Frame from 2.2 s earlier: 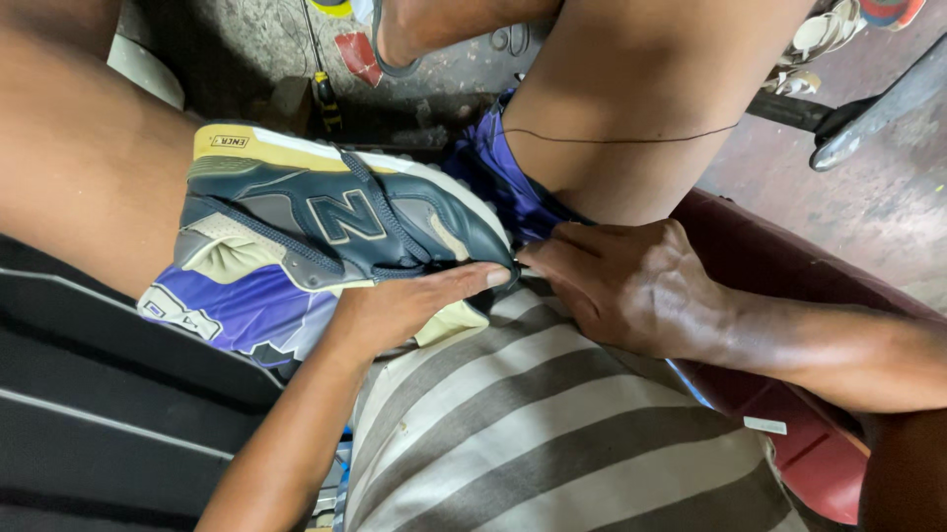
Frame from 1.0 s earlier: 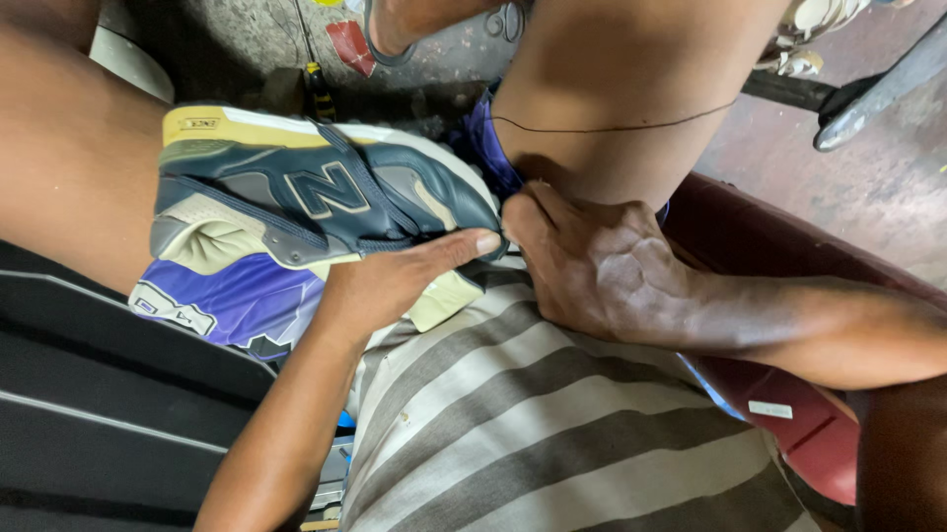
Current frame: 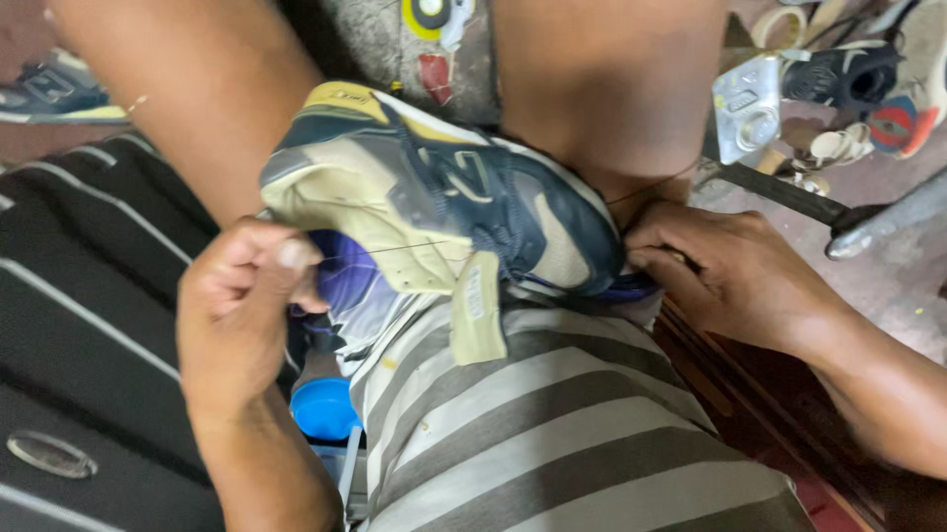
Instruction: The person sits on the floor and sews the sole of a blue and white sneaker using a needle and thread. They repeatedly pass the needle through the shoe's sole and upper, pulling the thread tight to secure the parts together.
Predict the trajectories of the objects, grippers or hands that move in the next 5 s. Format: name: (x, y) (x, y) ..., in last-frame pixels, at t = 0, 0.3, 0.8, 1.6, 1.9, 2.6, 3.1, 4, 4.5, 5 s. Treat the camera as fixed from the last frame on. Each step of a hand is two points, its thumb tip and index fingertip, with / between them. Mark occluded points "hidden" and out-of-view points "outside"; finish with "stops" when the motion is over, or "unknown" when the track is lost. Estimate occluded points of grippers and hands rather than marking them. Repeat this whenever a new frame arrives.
blue and white New Balance sneaker: (444, 199) (447, 200) (444, 193) (456, 180) (452, 194) (439, 201) (434, 198) (435, 188) (434, 188) (436, 169)
sewing awl needle with wooden handle: hidden (678, 255) (673, 256) (711, 248) hidden hidden hidden hidden (672, 245) (756, 220)
black sewing thread: (400, 248) (389, 255) (422, 238) (445, 251) (655, 190) (650, 187) (648, 188) (647, 176) (637, 170) (626, 243)
left hand: (299, 245)/(304, 242) (204, 275)/(193, 259) (387, 253)/(381, 237) (396, 243)/(403, 241) (474, 252)/(472, 241) (476, 242)/(486, 218) (478, 241)/(486, 216) (460, 225)/(468, 201) (456, 241)/(463, 218) (444, 232)/(452, 207)
right hand: (641, 267)/(634, 247) (641, 269)/(640, 247) (647, 277)/(631, 248) (683, 263)/(659, 245) (679, 271)/(659, 255) (689, 279)/(664, 255) (655, 280)/(645, 258) (650, 265)/(662, 257) (636, 267)/(700, 243) (716, 232)/(775, 228)

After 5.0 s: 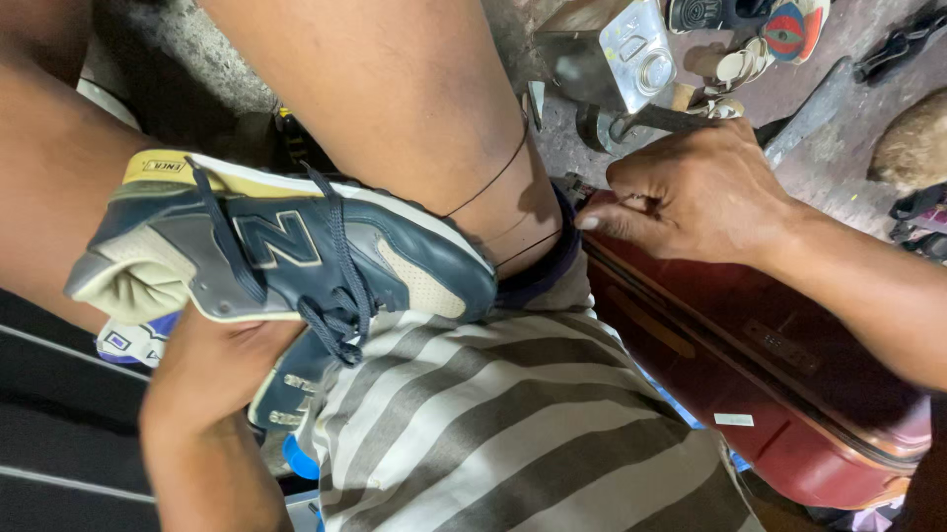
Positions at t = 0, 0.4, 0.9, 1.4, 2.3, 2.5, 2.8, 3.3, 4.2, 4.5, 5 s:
blue and white New Balance sneaker: (284, 248) (286, 243) (278, 268) (228, 360) (260, 352) (250, 314) (242, 292) (238, 293) (198, 292) (184, 296) (249, 265)
sewing awl needle with wooden handle: (621, 204) (627, 239) (555, 269) (463, 307) (426, 325) (507, 305) (650, 241) (516, 260) hidden hidden (520, 275)
black sewing thread: (521, 248) (520, 261) (509, 189) (249, 382) (362, 362) (428, 317) (524, 292) (453, 280) (464, 224) hidden hidden
left hand: (315, 308)/(317, 279) (383, 386)/(336, 345) (504, 298)/(495, 283) (43, 458)/(27, 384) (154, 422)/(163, 381) (261, 337)/(255, 277) (455, 329)/(484, 227) (518, 360)/(476, 168) (511, 348)/(437, 149) (516, 349)/(456, 145) (158, 305)/(155, 280)
right hand: (587, 227)/(643, 205) (572, 267)/(633, 238) (567, 340)/(545, 291) (404, 343)/(349, 303) (413, 366)/(401, 361) (514, 348)/(507, 355) (656, 288)/(599, 296) (502, 260)/(505, 253) (597, 234)/(558, 201) (549, 315)/(496, 257) (486, 353)/(458, 239)

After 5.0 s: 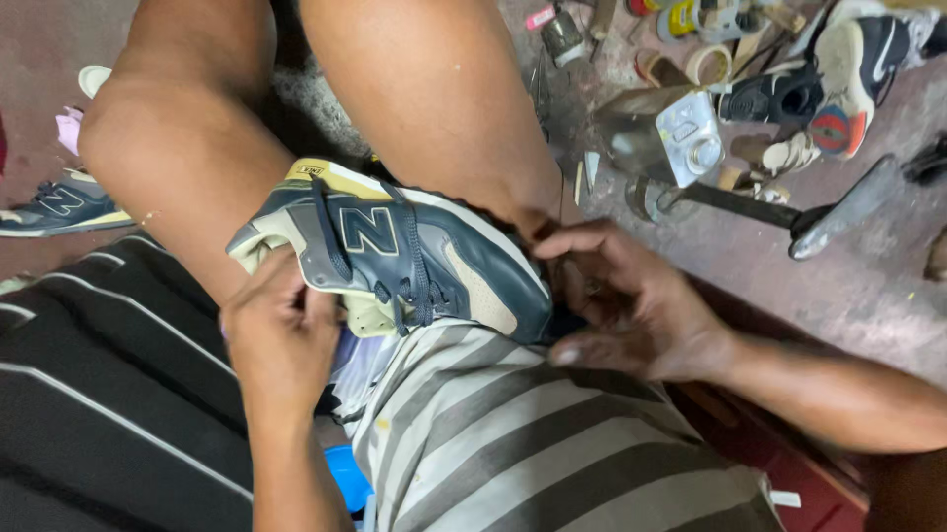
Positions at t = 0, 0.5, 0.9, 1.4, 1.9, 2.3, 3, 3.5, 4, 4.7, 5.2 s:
blue and white New Balance sneaker: (388, 248) (397, 251) (396, 252) (409, 246) (388, 241) (384, 248) (381, 248) (412, 267) (403, 257) (370, 260) (357, 256)
sewing awl needle with wooden handle: (592, 287) (583, 276) (579, 265) (580, 269) (573, 270) (561, 274) (556, 270) (577, 262) (573, 272) (573, 279) (619, 247)
black sewing thread: hidden hidden (558, 193) (575, 187) hidden hidden hidden hidden hidden (527, 204) (532, 287)
left hand: (316, 270)/(318, 252) (353, 297)/(346, 313) (337, 282)/(324, 256) (407, 316)/(392, 290) (227, 300)/(215, 357) (177, 318)/(181, 327) (339, 288)/(338, 286) (175, 361)/(181, 355) (401, 320)/(393, 291) (367, 298)/(353, 259) (356, 315)/(357, 289)
right hand: (553, 351)/(545, 251) (539, 331)/(540, 248) (545, 318)/(544, 237) (543, 325)/(542, 241) (528, 316)/(527, 241) (522, 319)/(521, 240) (520, 320)/(513, 244) (557, 303)/(547, 235) (541, 317)/(540, 244) (543, 336)/(525, 215) (587, 263)/(591, 268)

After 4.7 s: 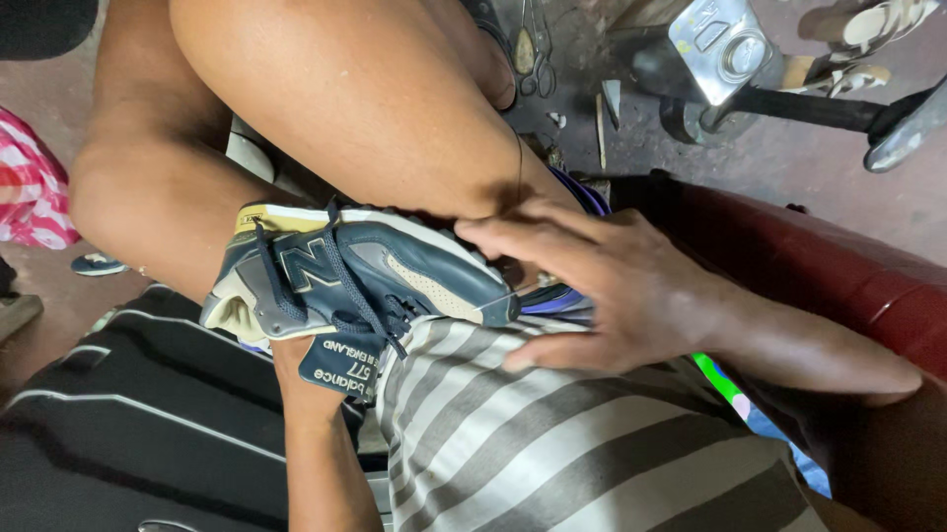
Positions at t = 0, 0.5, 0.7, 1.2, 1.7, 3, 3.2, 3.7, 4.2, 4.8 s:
blue and white New Balance sneaker: (355, 278) (342, 276) (339, 276) (360, 287) (375, 281) (327, 322) (322, 334) (324, 320) (278, 315) (293, 281)
sewing awl needle with wooden handle: (542, 282) (586, 239) (553, 323) (552, 296) (550, 267) hidden hidden hidden (381, 379) (412, 324)
black sewing thread: (519, 170) (529, 273) (494, 195) (525, 201) (516, 176) (420, 194) stops
left hand: (360, 316)/(337, 281) (353, 336)/(351, 307) (379, 334)/(371, 295) (378, 334)/(376, 325) (438, 357)/(437, 290) (303, 412)/(317, 277) (320, 428)/(321, 288) (340, 412)/(316, 288) (384, 388)/(344, 305) (412, 318)/(418, 306)
right hand: (516, 353)/(477, 219) (549, 267)/(558, 269) (507, 346)/(524, 338) (471, 316)/(497, 314) (499, 275)/(524, 292) (384, 476)/(305, 499) (389, 479)/(306, 498) (412, 461)/(329, 471) (461, 392)/(389, 373) (480, 332)/(420, 312)

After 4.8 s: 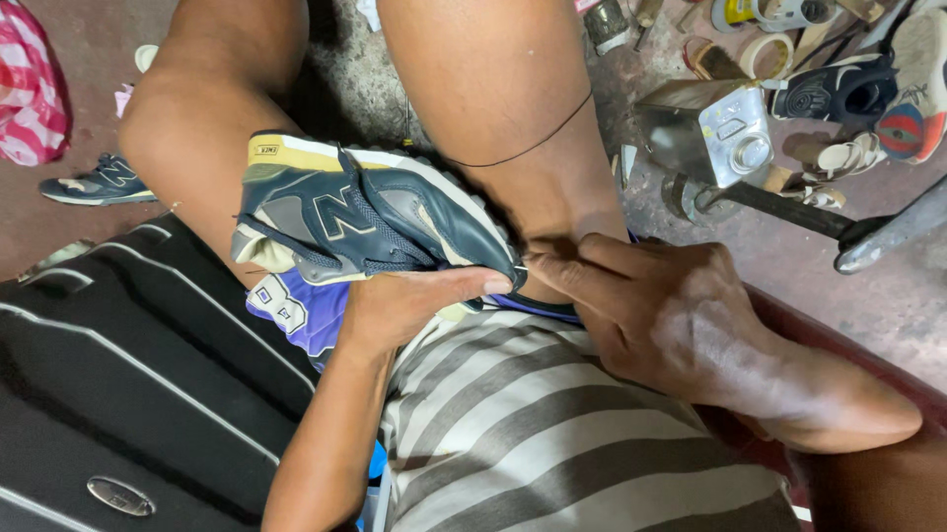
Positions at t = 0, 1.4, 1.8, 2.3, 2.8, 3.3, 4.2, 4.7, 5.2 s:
blue and white New Balance sneaker: (373, 214) (384, 228) (393, 230) (389, 230) (400, 244) (401, 236) (407, 227) stops
sewing awl needle with wooden handle: (522, 266) hidden hidden hidden hidden (575, 270) hidden hidden (581, 266)
left hand: (478, 280)/(482, 273) (512, 293)/(494, 257) (516, 295)/(508, 274) (518, 278)/(504, 257) (527, 313)/(519, 297) (496, 296)/(493, 255) (478, 288)/(476, 242) (487, 277)/(481, 233) (486, 282)/(482, 235)
right hand: (586, 289)/(539, 255) (608, 299)/(562, 263) (615, 301)/(574, 261) (584, 284)/(583, 280) (609, 292)/(597, 279) (603, 278)/(592, 268) (611, 273)/(605, 264) (612, 277)/(597, 267) (594, 281)/(598, 268)

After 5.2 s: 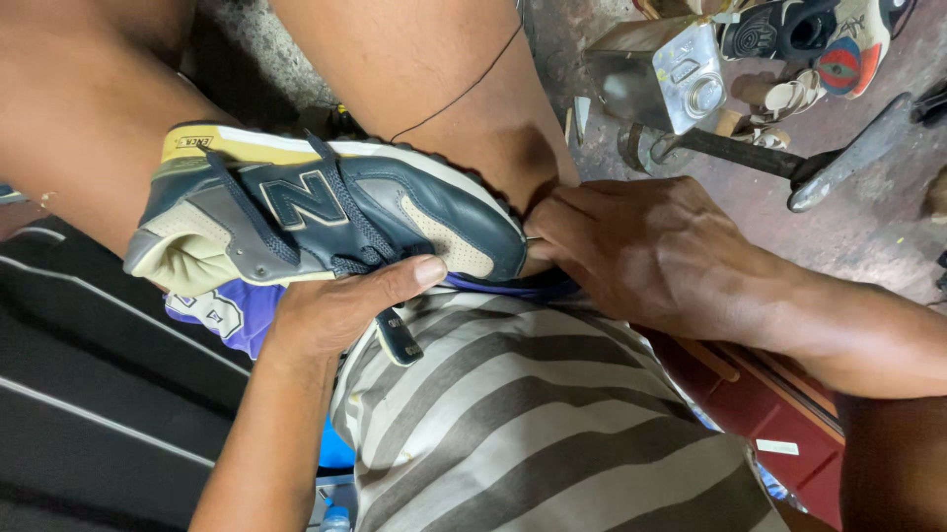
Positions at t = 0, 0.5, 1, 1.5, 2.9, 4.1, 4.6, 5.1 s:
blue and white New Balance sneaker: (326, 210) (338, 208) (340, 208) (339, 265) (358, 249) (330, 232) (329, 220) (309, 276)
sewing awl needle with wooden handle: (533, 239) (574, 236) (539, 258) (451, 314) (489, 332) hidden hidden hidden
left hand: (429, 270)/(419, 215) (432, 283)/(430, 221) (414, 309)/(422, 248) (372, 275)/(338, 229) (471, 305)/(446, 254) (475, 284)/(468, 268) (467, 269)/(469, 255) (482, 304)/(461, 273)
right hand: (548, 255)/(551, 240) (548, 293)/(611, 233) (496, 333)/(523, 253) (506, 329)/(479, 298) (359, 349)/(285, 331) (571, 319)/(539, 292) (551, 276)/(533, 265) (585, 298)/(571, 279)

